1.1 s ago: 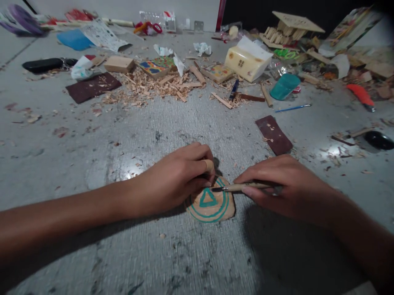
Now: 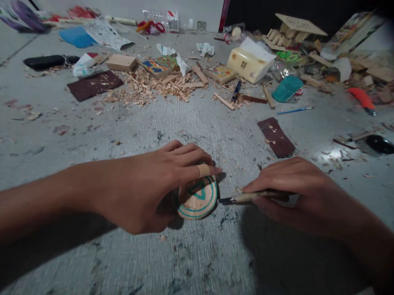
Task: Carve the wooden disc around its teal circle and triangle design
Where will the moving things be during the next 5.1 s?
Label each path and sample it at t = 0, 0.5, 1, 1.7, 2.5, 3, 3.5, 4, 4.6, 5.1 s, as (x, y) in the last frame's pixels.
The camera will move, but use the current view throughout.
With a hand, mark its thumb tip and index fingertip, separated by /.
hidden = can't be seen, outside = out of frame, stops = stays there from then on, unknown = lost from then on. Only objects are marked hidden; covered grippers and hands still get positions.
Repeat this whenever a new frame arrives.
wooden disc with teal design: (197, 197) (204, 201) (206, 203) (203, 202) (201, 203) (204, 209) (206, 187) (208, 188) (211, 189) (215, 199)
wood-handled carving chisel: (249, 197) (243, 194) (238, 195) (232, 192) (237, 192) (242, 190) (247, 193) (252, 182) (261, 203) (258, 212)
left hand: (177, 214)/(222, 179) (196, 222)/(210, 190) (205, 227)/(212, 192) (202, 233)/(203, 190) (199, 222)/(203, 191) (200, 242)/(205, 194) (198, 196)/(206, 172) (184, 150)/(212, 140) (205, 214)/(223, 171) (217, 233)/(221, 172)
right hand: (253, 197)/(245, 200) (251, 194)/(237, 193) (254, 206)/(239, 198) (245, 198)/(232, 191) (234, 198)/(226, 202) (246, 195)/(241, 196) (252, 197)/(241, 194) (257, 187)/(249, 183) (253, 193)/(251, 195) (240, 196)/(238, 201)

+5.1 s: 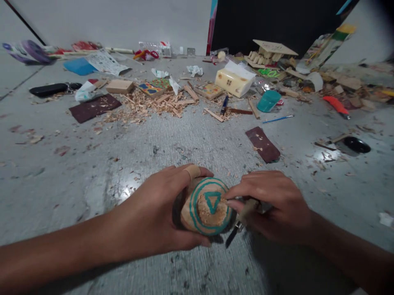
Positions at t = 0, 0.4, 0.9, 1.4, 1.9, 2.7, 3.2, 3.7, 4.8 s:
wooden disc with teal design: (208, 206) (207, 208) (206, 203) (203, 192) (207, 203) (204, 204) (206, 206) (204, 203) (204, 203)
wood-handled carving chisel: (245, 215) (239, 214) (234, 214) (244, 220) (244, 212) (239, 227) (277, 181) (249, 174) (232, 197)
left hand: (211, 240)/(212, 180) (214, 239)/(213, 188) (211, 234)/(212, 183) (211, 222)/(202, 171) (210, 230)/(210, 181) (213, 228)/(204, 178) (208, 238)/(213, 186) (209, 235)/(210, 183) (203, 223)/(205, 194)
right hand: (229, 201)/(227, 206) (226, 198)/(227, 203) (224, 196)/(222, 198) (229, 194)/(230, 200) (226, 193)/(224, 194) (225, 200)/(224, 203) (248, 164)/(260, 181) (239, 178)/(245, 181) (242, 196)/(244, 204)

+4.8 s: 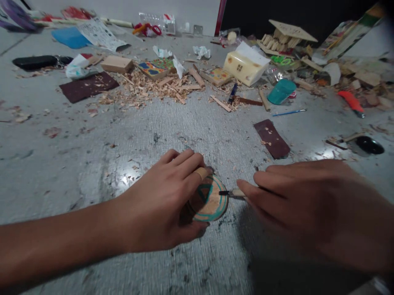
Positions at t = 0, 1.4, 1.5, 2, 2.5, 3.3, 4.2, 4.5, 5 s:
wood-handled carving chisel: (240, 193) (240, 194) (246, 191) (230, 201) (255, 181) (246, 194) (242, 197) (241, 199) (251, 197)
left hand: (206, 218)/(209, 188) (205, 220)/(211, 181) (206, 220)/(211, 181) (207, 222)/(208, 182) (205, 219)/(210, 180) (204, 219)/(211, 181) (205, 219)/(210, 184) (205, 217)/(211, 184) (204, 218)/(211, 180)
right hand: (252, 194)/(252, 201) (246, 196)/(234, 189) (246, 195)/(238, 190) (214, 191)/(216, 194) (238, 180)/(233, 181) (262, 192)/(255, 196) unknown

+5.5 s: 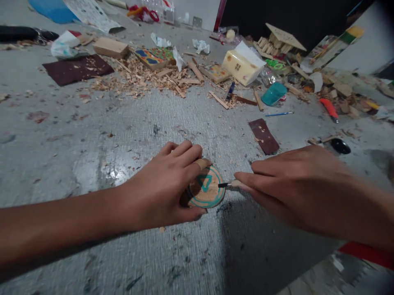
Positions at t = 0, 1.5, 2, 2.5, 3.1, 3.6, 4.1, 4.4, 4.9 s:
wood-handled carving chisel: (238, 185) (237, 187) (233, 187) (235, 193) (239, 190) (238, 194) (232, 199) (232, 198) (229, 195)
left hand: (206, 208)/(209, 173) (206, 209)/(208, 174) (206, 208)/(208, 175) (204, 207)/(211, 172) (195, 207)/(217, 175) (200, 214)/(215, 175) (206, 216)/(211, 177) (208, 216)/(208, 178) (209, 217)/(206, 179)
right hand: (247, 183)/(252, 189) (243, 190)/(235, 172) (241, 191)/(242, 197) (241, 198)/(230, 186) (247, 190)/(241, 185) (239, 194)/(233, 191) (237, 203)/(229, 192) (238, 200)/(228, 191) (233, 199)/(222, 193)

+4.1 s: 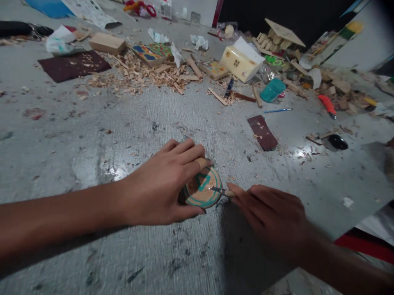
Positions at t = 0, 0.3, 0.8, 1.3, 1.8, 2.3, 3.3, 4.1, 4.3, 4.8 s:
wood-handled carving chisel: (230, 193) (231, 193) (228, 190) (228, 199) (216, 185) (215, 209) (238, 183) (234, 181) (234, 182) (225, 178)
left hand: (206, 210)/(210, 172) (207, 210)/(207, 174) (208, 212)/(205, 175) (205, 206)/(209, 171) (209, 217)/(207, 177) (206, 210)/(212, 171) (212, 224)/(207, 172) (199, 211)/(213, 165) (194, 207)/(220, 153) (213, 223)/(207, 169)
right hand: (236, 197)/(228, 187) (237, 195)/(226, 186) (232, 194)/(221, 188) (221, 196)/(213, 189) (209, 187)/(215, 191) (217, 190)/(213, 194) (243, 183)/(245, 187) (240, 183)/(237, 178) (241, 183)/(238, 178) (231, 178)/(232, 179)

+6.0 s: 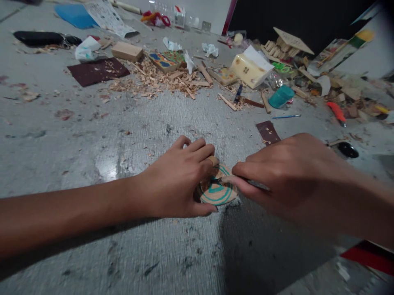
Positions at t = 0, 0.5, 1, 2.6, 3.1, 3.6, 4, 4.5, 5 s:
wood-handled carving chisel: (228, 179) (224, 180) (227, 185) (223, 183) (226, 187) (230, 186) (223, 186) (231, 190) (222, 195)
right hand: (235, 176)/(256, 185) (232, 178)/(254, 187) (236, 186)/(253, 206) (227, 182)/(254, 191) (231, 193)/(235, 198) (234, 190)/(231, 193) (228, 190)/(236, 198) (226, 188)/(232, 195) (235, 197)/(231, 207)

